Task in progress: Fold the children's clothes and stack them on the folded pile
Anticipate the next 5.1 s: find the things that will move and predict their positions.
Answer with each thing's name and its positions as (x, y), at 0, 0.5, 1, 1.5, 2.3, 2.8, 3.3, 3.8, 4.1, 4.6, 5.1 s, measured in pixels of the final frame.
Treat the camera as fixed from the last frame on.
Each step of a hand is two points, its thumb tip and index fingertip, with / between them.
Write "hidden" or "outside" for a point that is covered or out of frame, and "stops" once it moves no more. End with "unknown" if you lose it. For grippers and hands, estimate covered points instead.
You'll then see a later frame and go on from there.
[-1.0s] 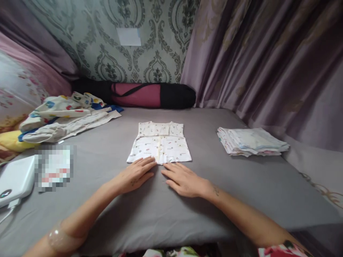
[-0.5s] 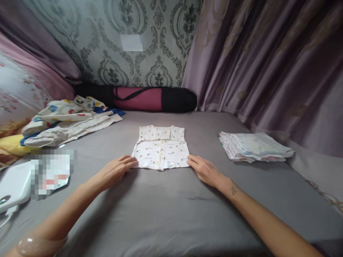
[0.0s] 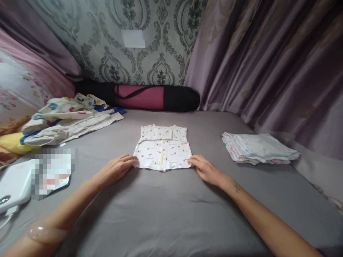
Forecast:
white patterned button-up baby shirt: (163, 148) (163, 148) (163, 148) (163, 145) (166, 135) stops
left hand: (132, 165)/(140, 165) (132, 164)/(140, 158) (133, 161)/(139, 158) (136, 154)/(142, 151) (145, 126)/(145, 126) (145, 128)/(144, 127) (152, 128)/(150, 125) (163, 136)/(163, 129) (163, 135)/(162, 129) (160, 134)/(161, 128) (156, 134)/(154, 127)
right hand: (198, 166)/(186, 164) (195, 161)/(186, 159) (192, 161)/(186, 162) (189, 156)/(182, 153) (183, 128)/(182, 126) (186, 130)/(186, 127) (182, 127)/(182, 124) (165, 137)/(164, 129) (165, 134)/(164, 128) (162, 133)/(161, 127) (166, 132)/(164, 127)

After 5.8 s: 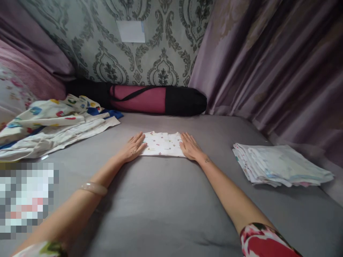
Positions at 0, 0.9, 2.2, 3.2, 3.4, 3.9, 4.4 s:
left hand: (146, 144)/(145, 135) (142, 142)/(142, 134) (133, 135)/(137, 130) (145, 146)/(147, 139) (144, 146)/(147, 139) (148, 140)/(147, 140) (147, 138)/(147, 134)
right hand: (181, 143)/(181, 135) (155, 143)/(155, 134) (132, 144)/(133, 133) (173, 144)/(175, 136) (175, 143)/(177, 135) (180, 142)/(181, 135) (184, 140)/(183, 137)

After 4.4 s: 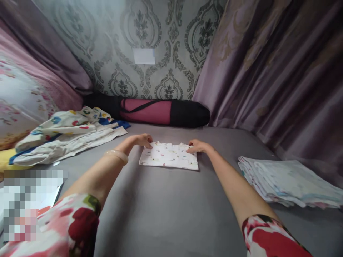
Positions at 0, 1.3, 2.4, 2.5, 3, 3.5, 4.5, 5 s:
white patterned button-up baby shirt: (169, 155) (168, 182) (168, 179) (167, 179) (167, 179) (166, 179) (169, 178) (171, 178)
left hand: (151, 148)/(152, 145) (131, 193)/(143, 190) (167, 187)/(168, 169) (163, 178)/(166, 168) (160, 178)/(159, 165) (152, 175)/(152, 163) (133, 173)/(135, 163) (133, 174)/(136, 164)
right hand: (187, 152)/(187, 148) (206, 195)/(193, 190) (168, 180)/(166, 167) (167, 179)/(165, 165) (171, 178)/(171, 164) (180, 177)/(184, 163) (157, 177)/(160, 162) (148, 177)/(151, 163)

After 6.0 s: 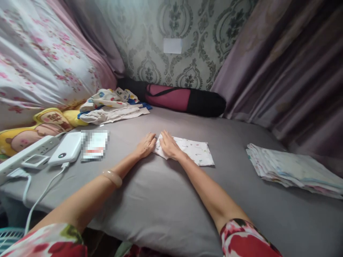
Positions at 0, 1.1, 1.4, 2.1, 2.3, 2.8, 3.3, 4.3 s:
white patterned button-up baby shirt: (184, 150) (186, 151) (192, 150) (317, 166) (332, 167) (328, 168) (317, 168) (297, 165)
left hand: (155, 139)/(157, 136) (164, 144)/(160, 142) (175, 135)/(168, 134) (274, 140)/(274, 141) (291, 146)/(290, 147) (294, 155)/(282, 153) (280, 159)/(275, 158) (270, 161)/(264, 156)
right hand: (161, 140)/(162, 133) (205, 156)/(207, 159) (210, 158)/(208, 158) outside/(342, 169) outside outside outside (312, 160)/(312, 162)

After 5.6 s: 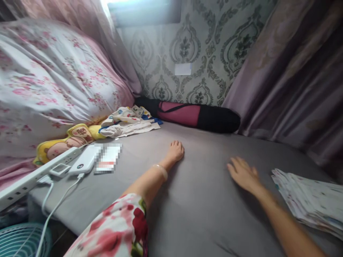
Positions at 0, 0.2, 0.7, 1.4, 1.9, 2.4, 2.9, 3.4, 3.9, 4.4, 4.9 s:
pale pink printed long-sleeve baby shirt: (131, 128) (131, 128) (131, 128) (133, 125) (147, 113) (184, 134) (198, 144) (222, 154) (222, 154) (219, 186) (206, 186)
left hand: (183, 147)/(182, 147) (180, 147)/(181, 147) (131, 132)/(133, 130) (123, 133)/(118, 132) (145, 100)/(142, 101) (186, 112)/(185, 111) (200, 132)/(202, 131) (193, 133)/(192, 132) (210, 130)/(209, 123) unknown
right hand: (230, 166)/(231, 160) (187, 161)/(190, 155) (171, 161)/(176, 153) unknown

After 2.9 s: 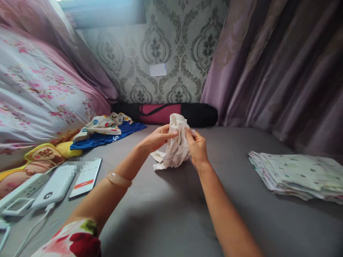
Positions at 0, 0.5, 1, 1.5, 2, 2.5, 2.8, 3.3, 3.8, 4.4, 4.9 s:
pale pink printed long-sleeve baby shirt: (175, 144) (195, 151) (191, 152) (194, 183) (187, 184) (190, 181) (190, 180) (170, 139) (181, 139) (183, 140) (186, 123)
left hand: (178, 131)/(181, 129) (171, 134)/(171, 132) (187, 127)/(187, 121) unknown
right hand: (188, 129)/(183, 134) (228, 127)/(226, 131) (158, 173)/(156, 170) (189, 146)/(183, 138) (185, 147)/(180, 146) (187, 142)/(184, 140) (191, 140)/(189, 138) (201, 118)/(196, 120) (205, 114)/(207, 116) (215, 114)/(211, 119) (216, 115)/(213, 120)

